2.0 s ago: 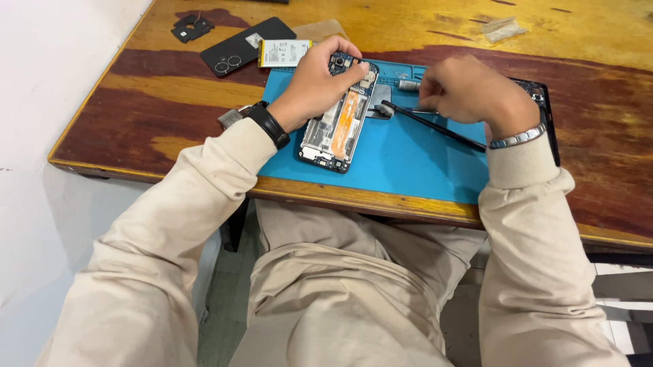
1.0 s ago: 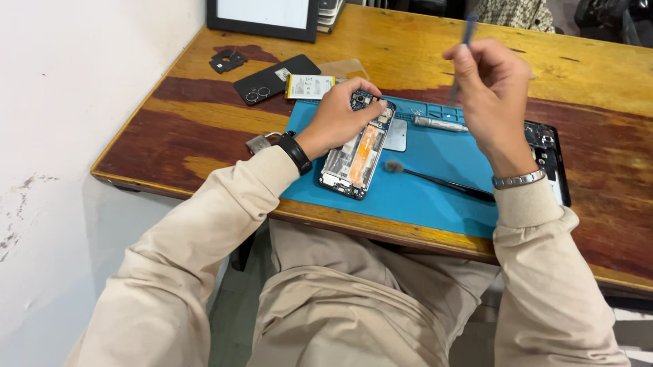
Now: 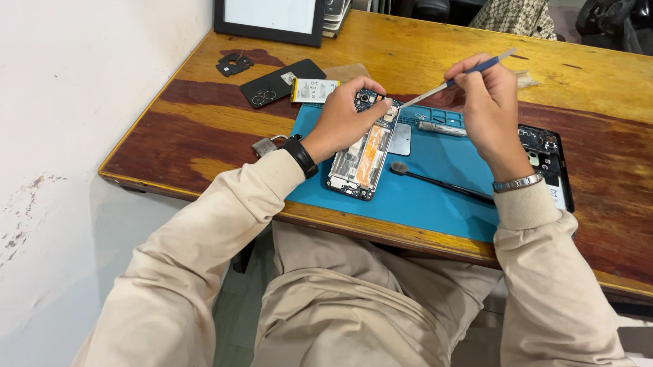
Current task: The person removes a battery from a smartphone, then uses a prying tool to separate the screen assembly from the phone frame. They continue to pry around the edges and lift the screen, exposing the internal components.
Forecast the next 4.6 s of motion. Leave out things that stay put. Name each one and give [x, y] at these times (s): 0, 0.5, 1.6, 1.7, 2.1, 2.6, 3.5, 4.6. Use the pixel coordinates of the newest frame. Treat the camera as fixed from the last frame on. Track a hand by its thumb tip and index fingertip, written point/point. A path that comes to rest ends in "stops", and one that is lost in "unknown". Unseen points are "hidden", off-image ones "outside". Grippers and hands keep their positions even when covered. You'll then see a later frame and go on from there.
open phone frame with orange flex cable: [363, 148] [360, 138] [362, 137] [364, 139] [372, 140] [368, 136] [368, 135] [386, 128]
phone circuit board: [379, 105] [369, 95] [372, 94] [375, 96] [384, 98] [377, 94] [379, 95] [402, 89]
blue-handled metal pry tool: [458, 79] [452, 73] [454, 81] [435, 88] [429, 93] [428, 94] [421, 102] [420, 121]
left hand: [387, 103]/[383, 96] [380, 91]/[373, 84] [382, 90]/[374, 84] [385, 91]/[378, 82] [391, 100]/[388, 84] [383, 92]/[378, 81] [367, 76]/[372, 62] [391, 141]/[396, 75]
right hand: [464, 72]/[452, 76] [458, 67]/[444, 69] [436, 73]/[430, 78] [409, 91]/[413, 96] [408, 90]/[424, 106] [409, 87]/[419, 101] [402, 102]/[408, 85] [396, 112]/[411, 67]

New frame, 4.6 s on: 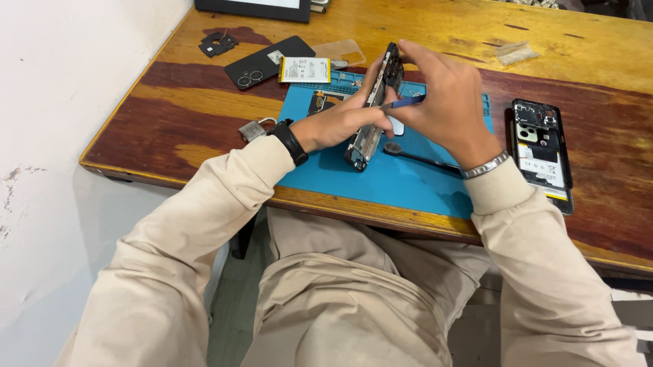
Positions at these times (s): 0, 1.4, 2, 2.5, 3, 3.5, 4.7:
open phone frame with orange flex cable: [373, 108] [338, 148] [322, 139] stops
phone circuit board: [394, 67] [370, 76] [387, 67] [361, 44] [359, 49] [352, 36] [347, 37]
blue-handled metal pry tool: [412, 101] [426, 94] [414, 107] [423, 106] [429, 121] stops
black cleaning brush: [433, 162] [433, 162] [433, 162] [433, 162] [440, 164] [461, 74] [414, 88]
silver precision screwdriver: [408, 91] [408, 91] [408, 91] [408, 91] [408, 91] [408, 91] [388, 108]
left hand: [383, 123]/[387, 53] [352, 151]/[354, 128] [383, 83]/[399, 61] [359, 51]/[372, 38] [335, 34]/[385, 46] [330, 18]/[372, 46] [333, 19]/[362, 43]
right hand: [388, 92]/[402, 43] [397, 84]/[393, 68] [383, 102]/[388, 81] [419, 120]/[424, 107] [425, 169]/[431, 166] [443, 85]/[450, 91] [405, 114]/[409, 102]

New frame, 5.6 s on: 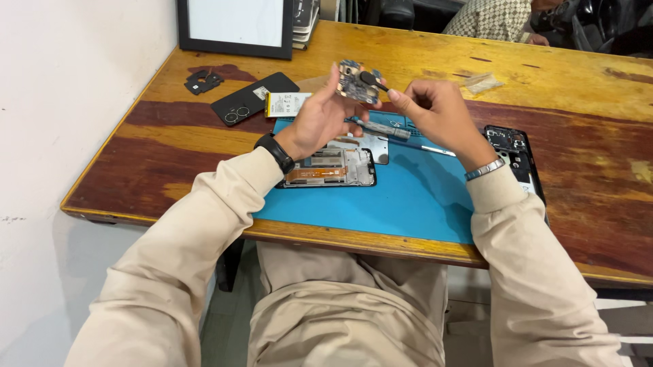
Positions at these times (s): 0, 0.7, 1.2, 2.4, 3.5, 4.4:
phone circuit board: [358, 83] [364, 80] [362, 78] [349, 74] [358, 84] [344, 68]
left hand: [332, 68]/[376, 84] [337, 66]/[381, 80] [334, 66]/[381, 78] [321, 58]/[367, 73] [332, 63]/[380, 84] [319, 53]/[362, 70]
right hand: [391, 94]/[408, 114] [399, 103]/[421, 127] [391, 101]/[414, 128] [398, 102]/[434, 123] [383, 103]/[415, 127] [398, 92]/[421, 120]

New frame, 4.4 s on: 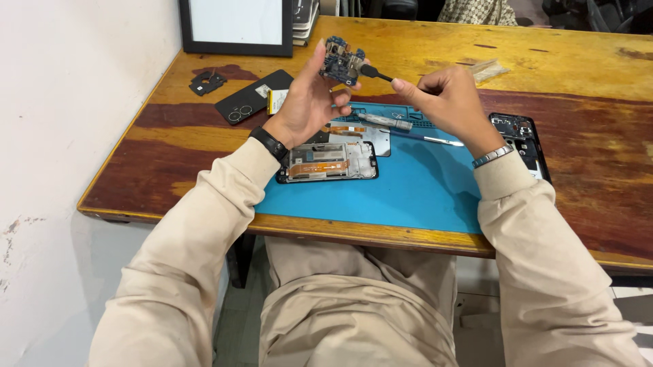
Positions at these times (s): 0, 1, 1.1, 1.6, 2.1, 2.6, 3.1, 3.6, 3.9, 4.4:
phone circuit board: [342, 62] [339, 68] [341, 71] [342, 69] [342, 67] [341, 67] [344, 69] [344, 71] [348, 73] [364, 86]
black cleaning brush: [412, 87] [413, 80] [409, 83] [417, 87] [402, 99] [402, 94] [403, 99] [413, 86] [408, 87] [397, 89]
left hand: [315, 49]/[360, 63] [311, 48]/[349, 64] [314, 51]/[358, 69] [315, 52]/[356, 73] [313, 50]/[357, 64] [312, 51]/[358, 68] [314, 48]/[359, 65] [320, 50]/[366, 78] [324, 54]/[375, 77] [340, 66]/[378, 96]
right hand: [397, 83]/[422, 110] [398, 78]/[421, 105] [396, 79]/[417, 106] [401, 84]/[428, 108] [386, 98]/[419, 119] [386, 93]/[419, 115] [388, 100]/[426, 117] [399, 83]/[419, 111] [396, 81]/[416, 115] [386, 82]/[402, 117]

